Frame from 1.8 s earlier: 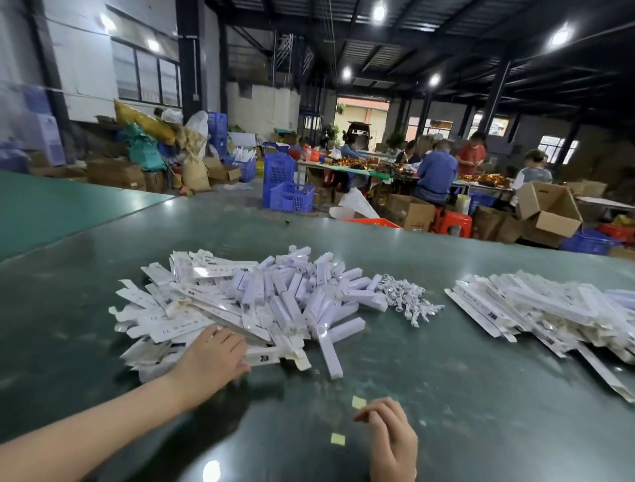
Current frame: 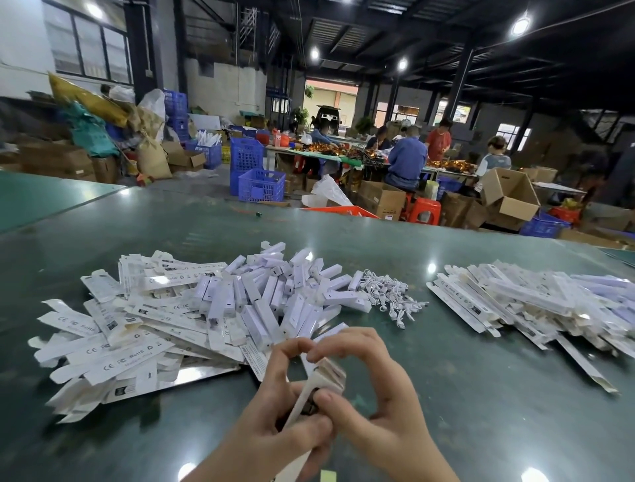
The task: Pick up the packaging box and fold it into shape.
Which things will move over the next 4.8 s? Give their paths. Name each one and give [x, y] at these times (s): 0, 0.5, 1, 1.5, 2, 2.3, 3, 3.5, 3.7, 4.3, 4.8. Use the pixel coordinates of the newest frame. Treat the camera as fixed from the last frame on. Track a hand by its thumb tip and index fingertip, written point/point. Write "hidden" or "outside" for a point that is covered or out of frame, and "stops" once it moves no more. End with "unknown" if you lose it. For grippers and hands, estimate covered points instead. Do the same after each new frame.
white cardboard packaging box: hidden [310, 410] [314, 402] [322, 385] [322, 385] [323, 382] [332, 396] [306, 373] [312, 388] [308, 387] [304, 395]
white plastic bar-shaped product: [332, 332] [332, 332] [332, 332] [332, 332] [332, 332] [332, 332] [332, 332] [332, 332] [332, 332] [342, 351] [341, 362]

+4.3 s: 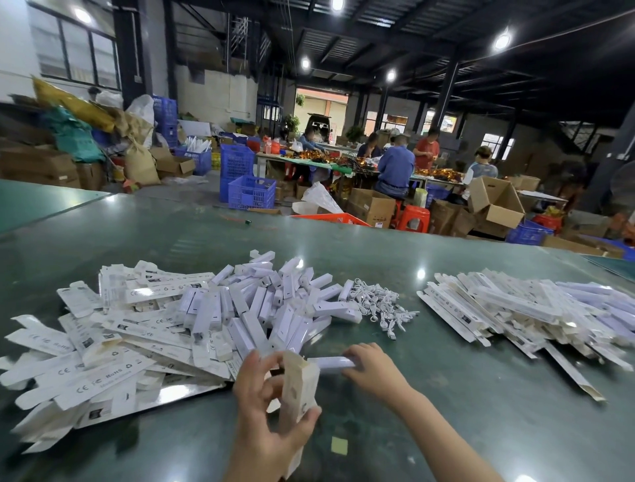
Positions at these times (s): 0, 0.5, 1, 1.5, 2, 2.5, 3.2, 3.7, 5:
white cardboard packaging box: [296, 407] [291, 418] [297, 425] [295, 426] [294, 426] [292, 432] [293, 429] [302, 434] [296, 404]
white plastic bar-shaped product: [332, 365] [332, 377] [340, 379] [340, 379] [340, 379] [343, 350] [354, 361] [332, 375] hidden
left hand: [316, 414]/[269, 344] [298, 387]/[278, 372] [302, 395]/[287, 376] [311, 389]/[299, 376] [293, 388]/[302, 374] [291, 393]/[301, 372] [295, 388]/[302, 368] [302, 392]/[312, 381] [315, 381]/[314, 370]
right hand: [343, 364]/[341, 352] [336, 382]/[338, 367] [304, 379]/[300, 377] [301, 395]/[303, 388] [336, 368]/[340, 333] [366, 354]/[358, 343] [386, 353]/[395, 347] [332, 327]/[308, 305] [342, 329]/[340, 321]

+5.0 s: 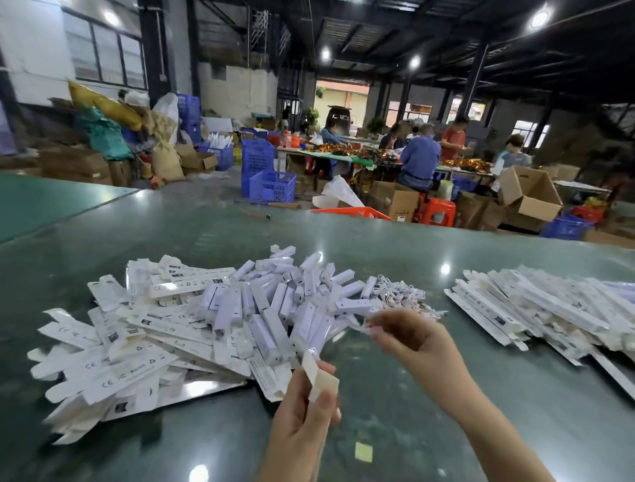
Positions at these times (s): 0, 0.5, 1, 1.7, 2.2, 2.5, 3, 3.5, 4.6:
white cardboard packaging box: [319, 412] [318, 423] [316, 431] [316, 418] [320, 429] [311, 450] [305, 450] [310, 449] [313, 460]
small coiled white cable: [363, 329] [328, 390] [317, 389] hidden hidden hidden hidden hidden hidden
left hand: [340, 389]/[338, 375] [339, 424]/[326, 365] [336, 390]/[332, 369] [328, 410]/[331, 374] [345, 420]/[346, 387] [340, 412]/[331, 378] [301, 430]/[328, 396] [327, 427]/[329, 379] [323, 417]/[322, 404]
right hand: [368, 333]/[366, 324] [334, 401]/[330, 396] [321, 394]/[324, 387] [341, 379]/[314, 387] [329, 406]/[300, 383] [310, 407]/[297, 380] [315, 418]/[306, 395] [316, 413]/[317, 403] [329, 401]/[339, 391]

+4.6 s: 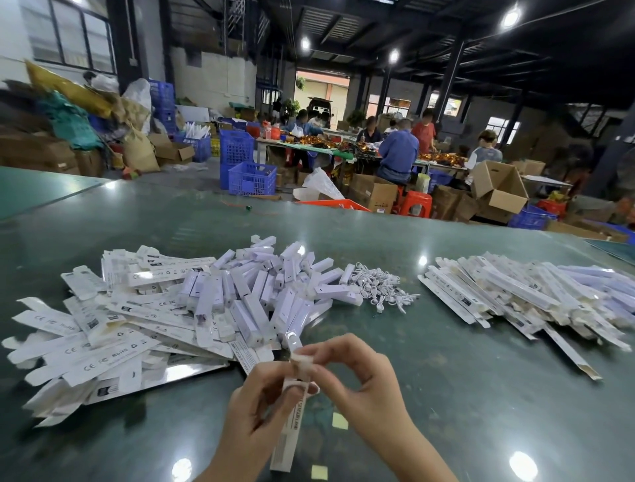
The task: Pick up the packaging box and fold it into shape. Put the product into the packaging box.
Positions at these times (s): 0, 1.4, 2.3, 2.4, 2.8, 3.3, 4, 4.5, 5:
white cardboard packaging box: [291, 417] [291, 415] [288, 406] [286, 395] [289, 408] [469, 382] [484, 389] stops
white cardboard packaging box: hidden hidden hidden hidden hidden hidden [155, 326] [165, 236] [310, 353]
white plastic bar-shaped product: [298, 358] [298, 358] [298, 358] [298, 358] [298, 358] [298, 358] [296, 353] [335, 358] hidden
left hand: [300, 384]/[298, 370] [301, 386]/[292, 355] [300, 400]/[312, 388] [301, 406]/[309, 380] [290, 406]/[279, 342] [287, 402]/[280, 367] [157, 333]/[192, 308] [146, 249]/[149, 233] [292, 384]/[308, 348]
right hand: [305, 366]/[314, 356] [303, 368]/[290, 361] [306, 390]/[288, 374] [313, 381]/[294, 362] [284, 405]/[286, 378] [447, 379]/[468, 359] [279, 401]/[286, 371] [297, 378]/[302, 343] [307, 349]/[316, 320]

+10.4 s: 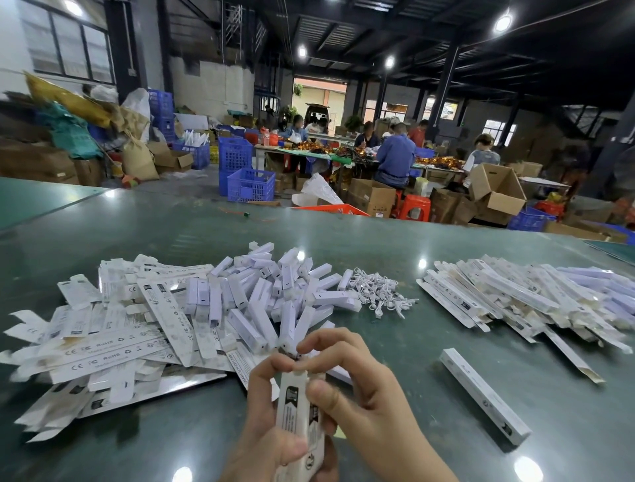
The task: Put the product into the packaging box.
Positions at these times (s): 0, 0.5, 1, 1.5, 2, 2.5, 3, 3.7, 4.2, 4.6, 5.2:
white cardboard packaging box: hidden hidden [298, 399] [290, 408] [299, 409] [302, 414] [296, 413] [303, 415] [303, 419] [308, 423] [311, 409]
white plastic bar-shaped product: [337, 373] [337, 373] [337, 373] [337, 370] [391, 346] [337, 340] [334, 331] [343, 344] [326, 349] [316, 349] [351, 336]

